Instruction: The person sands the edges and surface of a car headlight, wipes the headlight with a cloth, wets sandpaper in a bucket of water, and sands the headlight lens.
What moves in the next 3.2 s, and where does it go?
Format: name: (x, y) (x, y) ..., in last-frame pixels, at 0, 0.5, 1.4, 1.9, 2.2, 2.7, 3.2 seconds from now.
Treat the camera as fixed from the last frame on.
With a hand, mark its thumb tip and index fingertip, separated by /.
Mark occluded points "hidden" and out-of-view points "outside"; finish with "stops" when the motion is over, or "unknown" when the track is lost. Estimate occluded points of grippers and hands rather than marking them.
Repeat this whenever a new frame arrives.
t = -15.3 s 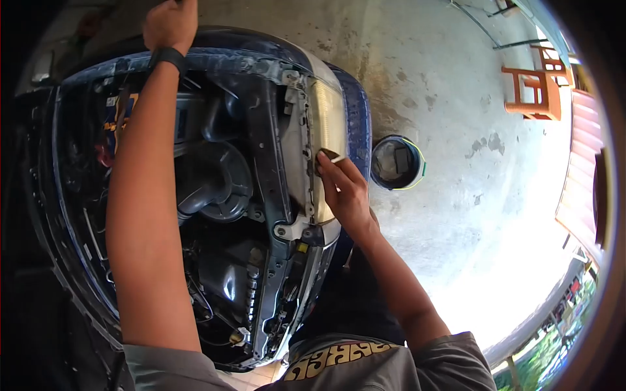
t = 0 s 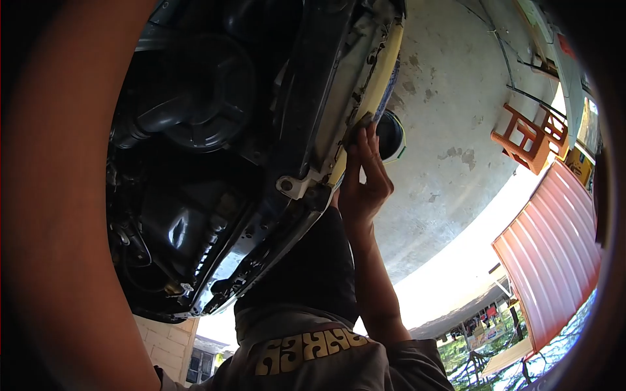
small dark sandpaper piece: hidden hidden hidden (389, 144) (371, 101) (366, 126) (370, 128)

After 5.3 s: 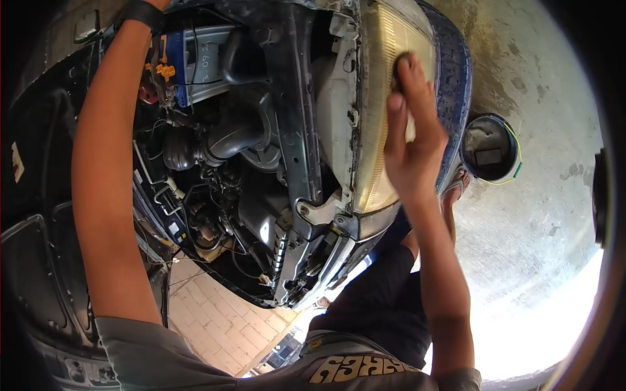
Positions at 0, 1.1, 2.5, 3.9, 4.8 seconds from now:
small dark sandpaper piece: (401, 68) (394, 33) (385, 185) (411, 135) (423, 91)
right hand: (387, 129)/(401, 90) (389, 76)/(394, 39) (334, 242)/(379, 167) (355, 203)/(410, 115) (376, 157)/(419, 78)

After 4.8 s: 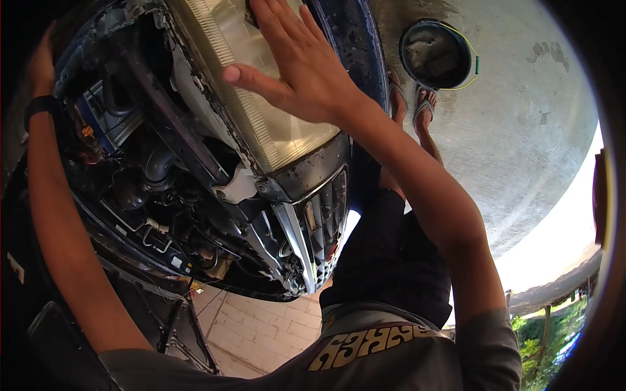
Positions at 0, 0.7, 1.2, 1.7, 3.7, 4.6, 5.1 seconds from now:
small dark sandpaper piece: (251, 14) (315, 91) (264, 6) outside hidden hidden (450, 34)
gray-beige cloth: (421, 47) (421, 47) (421, 47) (421, 47) (438, 44) outside (326, 20)
right hand: (229, 105)/(257, 6) (273, 166)/(301, 71) (245, 108)/(279, 20) (278, 30)/(276, 3) (440, 58)/(437, 51) (314, 2)/outside (329, 53)/(343, 32)

